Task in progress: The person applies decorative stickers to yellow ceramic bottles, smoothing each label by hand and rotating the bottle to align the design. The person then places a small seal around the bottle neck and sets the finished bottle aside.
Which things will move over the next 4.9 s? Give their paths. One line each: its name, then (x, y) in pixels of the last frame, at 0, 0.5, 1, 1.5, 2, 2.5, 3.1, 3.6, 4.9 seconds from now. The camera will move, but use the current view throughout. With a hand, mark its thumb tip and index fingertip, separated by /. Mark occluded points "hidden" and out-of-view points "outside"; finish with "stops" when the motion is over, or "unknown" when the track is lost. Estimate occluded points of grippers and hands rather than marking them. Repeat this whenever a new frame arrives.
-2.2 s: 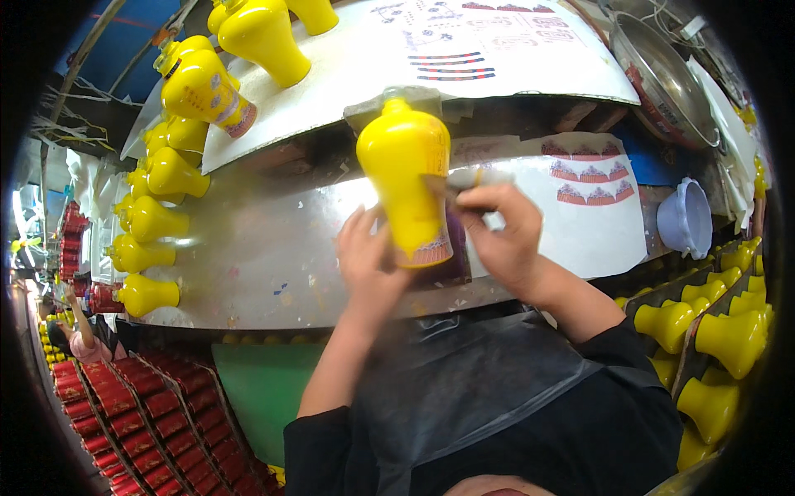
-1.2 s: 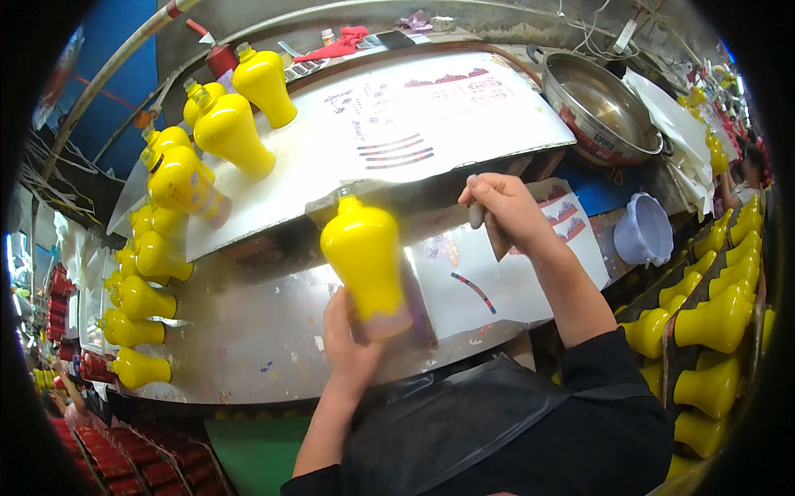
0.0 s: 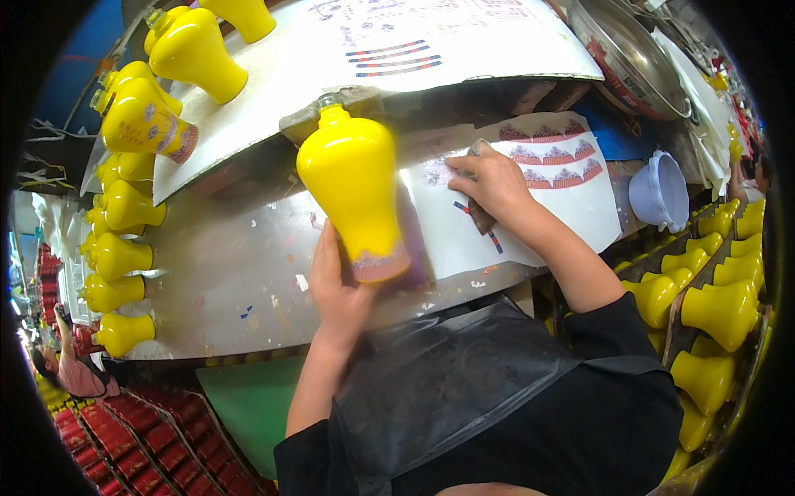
brown flat scraper: (481, 216) (486, 208) (519, 234) (510, 294) (458, 242) (416, 187) (451, 201) (441, 238) (438, 254)
purple lotus flower decal: (437, 171) (433, 178) (426, 232) (433, 322) (368, 267) (325, 200) (339, 195) (347, 191) (339, 199)
left hand: (393, 265)/(326, 213) (389, 259)/(338, 212) (424, 259)/(407, 237) (416, 251)/(410, 235) (371, 224)/(344, 182) (353, 198)/(299, 167) (340, 216)/(305, 167) (332, 210)/(312, 169) (354, 204)/(299, 160)
right hand: (455, 185)/(453, 160) (458, 174)/(460, 168) (455, 186)/(453, 193) (453, 235)/(440, 206) (382, 190)/(385, 179) (346, 127)/(356, 119) (391, 137)/(380, 107) (391, 213)/(394, 123) (391, 200)/(397, 127)

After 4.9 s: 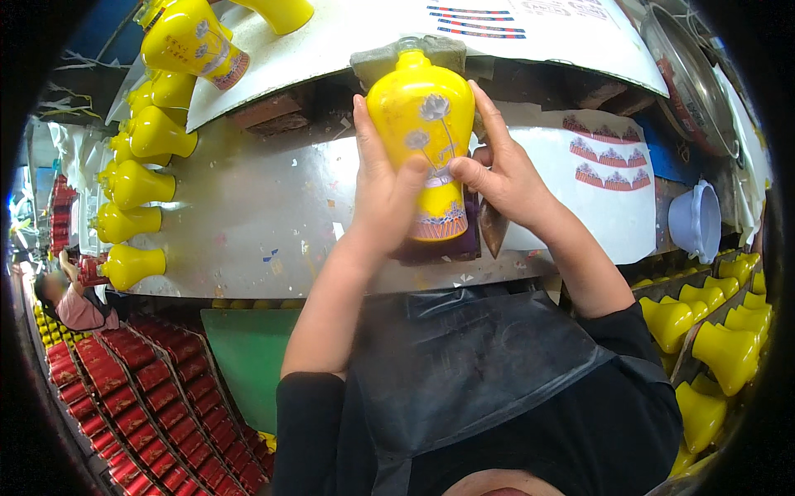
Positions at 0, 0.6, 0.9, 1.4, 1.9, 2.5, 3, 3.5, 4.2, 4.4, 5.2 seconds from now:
brown flat scraper: (492, 226) (488, 222) (488, 226) (488, 227) (488, 229) (486, 228) (495, 232) (502, 228) (490, 200) (494, 185) (508, 132)
purple lotus flower decal: (424, 140) (436, 139) (437, 142) (419, 147) (418, 148) (418, 147) (416, 149) (414, 148) (429, 146) (432, 148) (438, 149)
left hand: (418, 155)/(361, 102) (432, 159)/(427, 96) (434, 163)/(433, 100) (421, 160)/(351, 103) (430, 172)/(362, 117) (432, 170)/(370, 113) (419, 169)/(349, 118) (423, 170)/(352, 111) (449, 175)/(363, 96) (452, 177)/(367, 99) (458, 170)/(378, 95)
right hand: (455, 159)/(470, 89) (448, 151)/(465, 86) (450, 159)/(466, 89) (445, 162)/(467, 90) (440, 160)/(467, 82) (439, 164)/(467, 84) (455, 164)/(464, 94) (459, 168)/(466, 94) (443, 132)/(448, 68) (442, 130)/(430, 72) (476, 43)/(461, 36)

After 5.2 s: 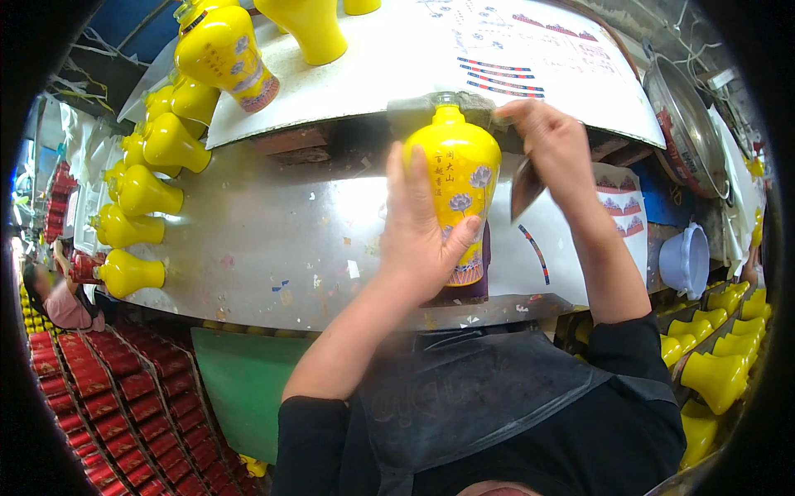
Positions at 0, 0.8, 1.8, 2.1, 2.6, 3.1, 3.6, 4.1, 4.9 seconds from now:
brown flat scraper: (525, 188) (473, 208) (500, 275) (516, 223) (458, 184) (489, 199) (465, 239) (508, 230) (496, 211)
purple lotus flower decal: (461, 200) (448, 196) (434, 193) (435, 194) (433, 201) (434, 198) (462, 196) (464, 193) (479, 192)
left hand: (475, 220)/(413, 144) (413, 156)/(406, 129) (458, 218)/(381, 161) (464, 224)/(378, 158) (462, 219)/(377, 154) (398, 177)/(422, 159) (389, 187)/(415, 154) (429, 219)/(391, 165) (437, 231)/(404, 168)
right hand: (507, 104)/(491, 94) (492, 240)/(490, 231) (467, 219)/(477, 163) (502, 181)/(485, 172) (482, 182)/(479, 154) (495, 220)/(500, 208) (482, 256)/(487, 244) (507, 207)/(498, 191) (510, 228)/(518, 216)

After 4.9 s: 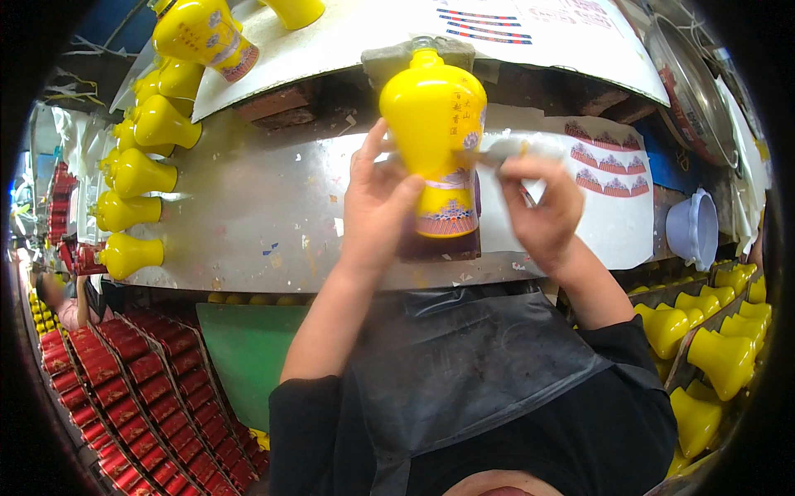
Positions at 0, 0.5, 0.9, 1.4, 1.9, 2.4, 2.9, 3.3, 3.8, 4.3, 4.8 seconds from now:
brown flat scraper: (482, 159) (440, 194) (465, 143) (496, 79) (471, 49) (501, 174) (505, 168) (476, 116) (455, 46) (437, 117) (444, 210)
purple lotus flower decal: (465, 141) (466, 140) (468, 140) (456, 145) (448, 148) (445, 150) (445, 151) (443, 150) (447, 151) (424, 152) (417, 151)
left hand: (421, 182)/(385, 121) (410, 174)/(383, 122) (393, 168)/(381, 126) (443, 109)/(403, 68) (432, 97)/(407, 67) (404, 91)/(405, 72) (407, 105)/(402, 76) (392, 108)/(394, 71) (428, 92)/(404, 64) (363, 82)/(395, 71) (381, 100)/(393, 74)
right hand: (499, 177)/(506, 163) (465, 228)/(443, 214) (444, 240)/(408, 227) (501, 94)/(502, 62) (488, 49)/(481, 30) (448, 130)/(433, 80) (448, 137)/(430, 79) (477, 113)/(467, 81) (473, 58)/(465, 39) (462, 174)/(443, 155) (479, 206)/(475, 202)

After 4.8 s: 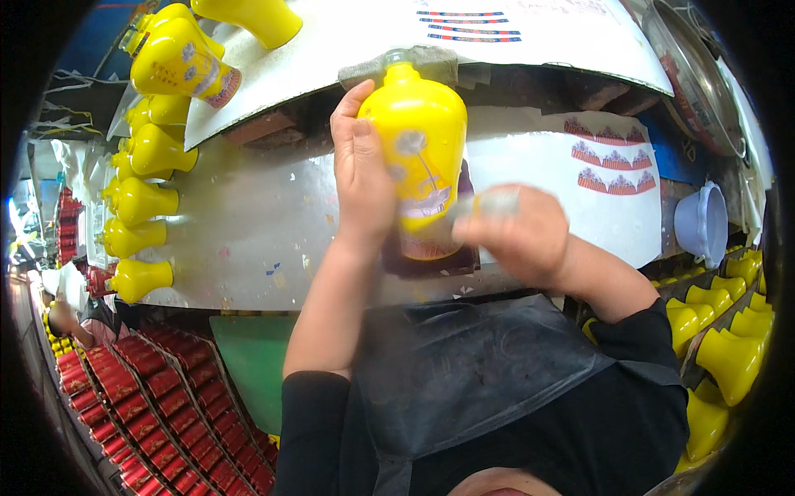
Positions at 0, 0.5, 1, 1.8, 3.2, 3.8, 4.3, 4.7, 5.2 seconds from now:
brown flat scraper: (435, 231) (471, 145) (458, 72) (432, 225) (407, 196) (459, 77) (454, 127) (449, 163) (446, 149)
purple lotus flower decal: (405, 170) (404, 167) (416, 165) (428, 164) (438, 150) (414, 167) (420, 170) (420, 165) (398, 166)
left hand: (361, 121)/(374, 89) (435, 183)/(351, 131) (451, 189)/(346, 126) (335, 179)/(365, 117) (380, 99)/(377, 84) (356, 99)/(385, 89) (358, 108)/(375, 87) (377, 114)/(377, 86) (432, 174)/(350, 123)
right hand: (472, 223)/(465, 221) (474, 162)/(488, 137) (466, 99)/(474, 70) (454, 222)/(458, 217) (433, 234)/(414, 222) (454, 101)/(448, 82) (422, 128)/(407, 109) (479, 186)/(469, 178) (459, 148)/(472, 115)

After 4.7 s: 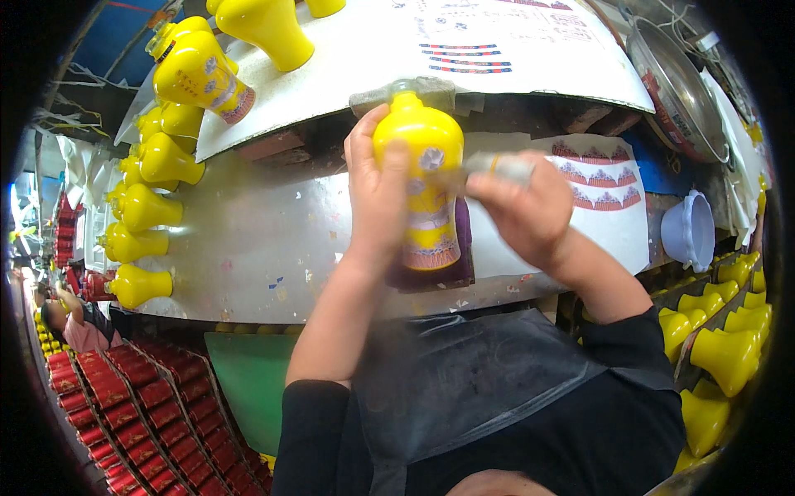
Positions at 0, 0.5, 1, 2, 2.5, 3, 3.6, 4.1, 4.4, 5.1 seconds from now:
yellow ceramic bottle: (422, 179) (413, 178) (415, 178) (404, 175) (416, 179) stops
brown flat scraper: (447, 181) (444, 169) (489, 154) hidden hidden (545, 291) (541, 287) (540, 305) (563, 308) (562, 311)
purple lotus flower decal: (420, 185) (400, 186) (403, 186) hidden hidden hidden hidden hidden hidden hidden
red and blue striped seal strip: (535, 239) (535, 239) (535, 239) (535, 239) (535, 239) (532, 233) (534, 241) (543, 245) (557, 262) (553, 267)
left hand: (383, 137)/(382, 112) (431, 193)/(356, 145) (397, 168)/(364, 135) (392, 181)/(354, 144) (400, 232)/(369, 182) (497, 295)/(509, 281) (520, 263)/(506, 244) (522, 242)/(524, 241) (529, 258)/(535, 249) (519, 267)/(524, 255)
right hand: (473, 203)/(465, 194) (456, 168)/(468, 139) (498, 140)/(489, 128) (533, 284)/(538, 253) (528, 293)/(533, 264) (531, 254)/(526, 229) (532, 245)/(530, 233) (532, 261)/(533, 255) (549, 249)/(543, 240) (529, 254)/(522, 246)

